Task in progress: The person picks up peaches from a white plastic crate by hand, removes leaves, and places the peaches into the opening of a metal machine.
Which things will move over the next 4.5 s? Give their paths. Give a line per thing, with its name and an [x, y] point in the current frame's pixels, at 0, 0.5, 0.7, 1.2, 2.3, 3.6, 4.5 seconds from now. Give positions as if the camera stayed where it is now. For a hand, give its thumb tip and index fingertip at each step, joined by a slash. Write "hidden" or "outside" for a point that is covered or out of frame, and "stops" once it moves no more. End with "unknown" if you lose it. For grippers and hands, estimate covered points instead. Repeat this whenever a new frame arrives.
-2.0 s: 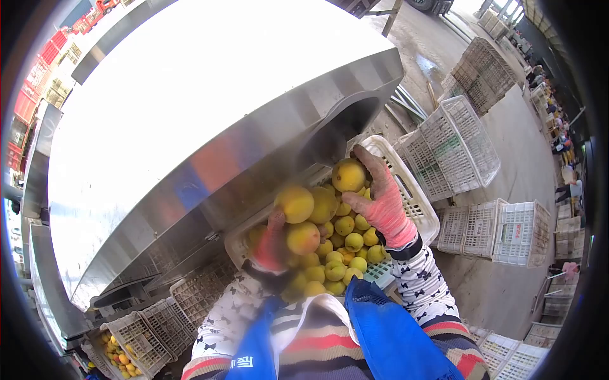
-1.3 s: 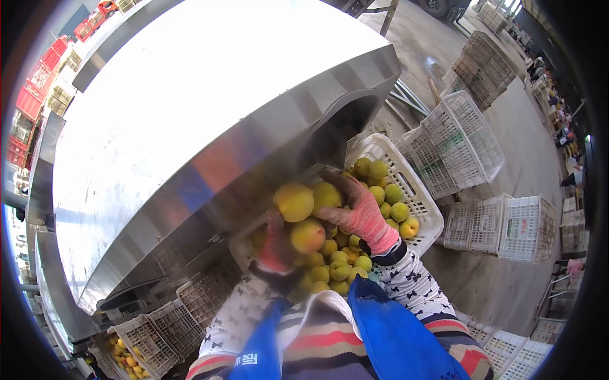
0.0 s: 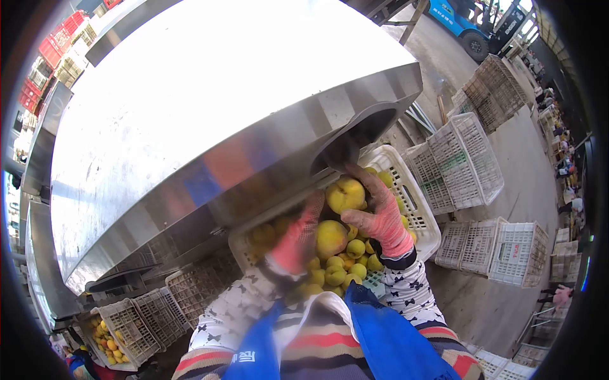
red-blushed yellow peach: [329, 238] [323, 213] [321, 202] [337, 147] hidden hidden hidden
left hand: [315, 195]/[337, 191] [316, 201]/[324, 196] [322, 201]/[324, 190] [290, 234]/[298, 231] [331, 293]/[311, 271] [327, 287]/[307, 274] [256, 288]/[288, 268]
right hand: [344, 218]/[349, 169] [327, 148]/[344, 115] [327, 218]/[339, 164] [328, 160]/[343, 142] [342, 288]/[329, 266] [345, 155]/[353, 134] [320, 292]/[316, 244]

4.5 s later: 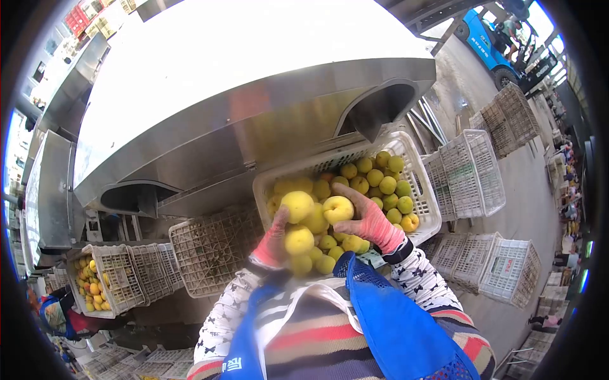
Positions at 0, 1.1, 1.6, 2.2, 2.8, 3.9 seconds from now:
yellow-green peach: hidden hidden hidden [346, 192] [360, 106] hidden
left hand: [281, 207]/[309, 204] [269, 226]/[251, 209] [307, 222]/[299, 198] [310, 219]/[300, 195] [320, 235]/[308, 220] [339, 152]/[353, 153]
right hand: [337, 220]/[338, 184] [346, 213]/[345, 199] [340, 219]/[337, 204] [345, 208]/[346, 178] [358, 110]/[368, 100] [387, 166]/[386, 136]

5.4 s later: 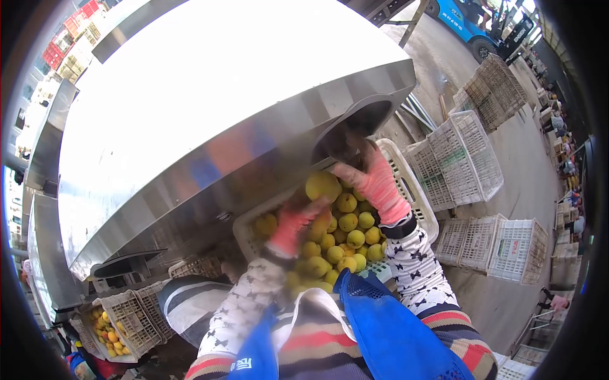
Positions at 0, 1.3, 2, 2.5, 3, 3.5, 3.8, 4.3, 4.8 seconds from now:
red-blushed yellow peach: [319, 218] [341, 175] hidden hidden hidden hidden hidden hidden hidden
yellow peach: hidden hidden hidden [357, 168] [342, 146] [343, 145] hidden hidden hidden
yellow-green peach: hidden hidden hidden hidden hidden [327, 218] [318, 199] [336, 135] hidden
yellow peach: hidden hidden hidden hidden hidden hidden [323, 227] [321, 208] [340, 173]
left hand: [324, 197]/[320, 185] [312, 189]/[336, 199] [330, 234]/[325, 211] [319, 241]/[320, 211] [328, 244]/[316, 223] [329, 220]/[323, 211] [298, 185]/[332, 199] [299, 183]/[321, 187] [306, 186]/[319, 186]
right hand: [334, 170]/[345, 136] [332, 189]/[349, 147] [338, 208]/[346, 191] [360, 185]/[355, 141] [342, 149]/[348, 134] [336, 152]/[351, 129] [345, 161]/[362, 120] [334, 149]/[348, 118] [332, 191]/[344, 152]

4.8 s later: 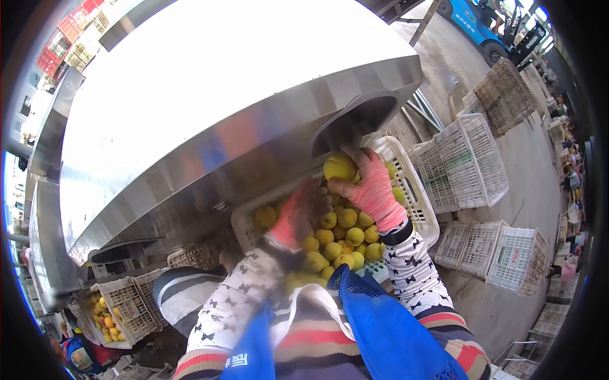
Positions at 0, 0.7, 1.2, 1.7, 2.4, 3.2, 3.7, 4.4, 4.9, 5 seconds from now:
yellow peach: hidden hidden [356, 177] [342, 134] hidden hidden hidden hidden hidden hidden
yellow peach: hidden hidden hidden hidden [344, 214] [346, 143] hidden hidden hidden hidden
yellow-green peach: hidden hidden hidden hidden hidden hidden hidden [362, 213] [353, 147] [347, 145]
yellow peach: hidden hidden hidden hidden hidden hidden hidden [321, 217] [339, 194] [334, 195]
left hand: [305, 180]/[319, 180] [273, 217]/[264, 210] [276, 212]/[281, 204] [277, 224]/[276, 219] [302, 228]/[295, 214] [317, 218]/[316, 199] [316, 242]/[315, 223] [317, 213]/[326, 216] [298, 179]/[330, 180] [292, 183]/[325, 185]
right hand: [330, 186]/[346, 148] [287, 213]/[297, 205] [366, 186]/[356, 156] [332, 138]/[347, 124] [345, 225]/[346, 199] [340, 154]/[357, 126] [361, 164]/[366, 149] [366, 226]/[359, 193] [350, 158]/[359, 128] [345, 150]/[355, 130]

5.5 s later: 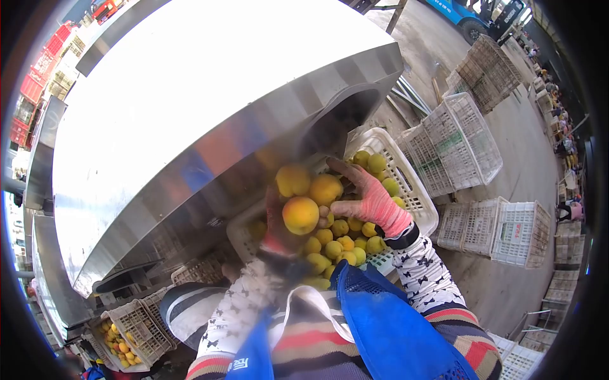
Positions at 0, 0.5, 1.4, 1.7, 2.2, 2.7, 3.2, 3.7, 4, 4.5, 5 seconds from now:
yellow peach: [325, 189] [342, 194] hidden hidden hidden hidden hidden hidden hidden hidden hidden
golden peach: [293, 180] [309, 184] [317, 189] [325, 133] hidden hidden hidden hidden hidden hidden hidden
red-blushed yellow peach: [301, 215] [311, 219] [312, 224] [314, 203] [334, 161] hidden hidden hidden hidden hidden hidden
yellow-green peach: hidden hidden hidden hidden hidden [338, 229] [335, 221] [343, 213] [336, 144] hidden hidden
orange-yellow peach: hidden hidden hidden hidden hidden hidden hidden [318, 196] [313, 188] [325, 175] hidden
pale yellow peach: hidden hidden hidden hidden hidden hidden hidden [316, 228] [313, 221] [322, 223] [312, 190]
left hand: [267, 180]/[316, 175] [309, 185]/[327, 186] [297, 185]/[328, 187] [292, 178]/[317, 181] [305, 192]/[320, 193] [316, 254]/[303, 238] [322, 253]/[307, 236] [301, 181]/[335, 185] [288, 182]/[319, 183] [315, 178]/[329, 172] [319, 187]/[316, 171]
right hand: [330, 204]/[333, 163] [335, 214]/[352, 171] [322, 187]/[320, 144] [316, 137]/[328, 118] [322, 173]/[341, 139] [336, 244]/[338, 234] [337, 220]/[329, 212] [342, 229]/[341, 193] [324, 154]/[343, 134] [320, 190]/[329, 151] [319, 214]/[325, 159]

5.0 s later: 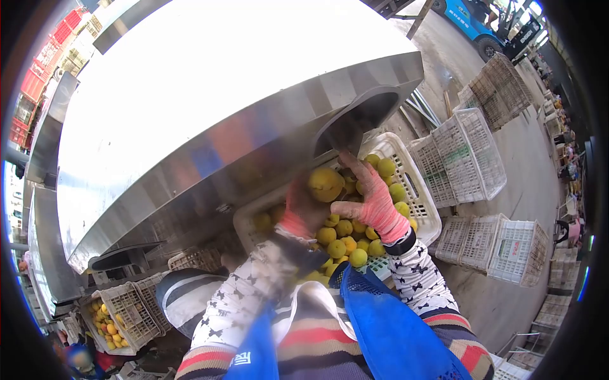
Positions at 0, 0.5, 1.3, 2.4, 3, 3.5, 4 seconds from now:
pale yellow peach: [325, 184] [348, 140] hidden hidden hidden hidden hidden
handful of yellow peaches: hidden hidden hidden [310, 243] [295, 244] [300, 246] [321, 211]
left hand: [333, 182]/[331, 167] [340, 225]/[329, 224] [315, 275]/[308, 263] [324, 248]/[317, 244] [302, 249]/[288, 239] [307, 255]/[293, 242] [297, 192]/[330, 187]
right hand: [332, 208]/[343, 154] [334, 147]/[352, 125] [336, 251]/[333, 229] [314, 220]/[311, 197] [326, 126]/[343, 111] [364, 217]/[364, 208] [363, 212]/[359, 180]

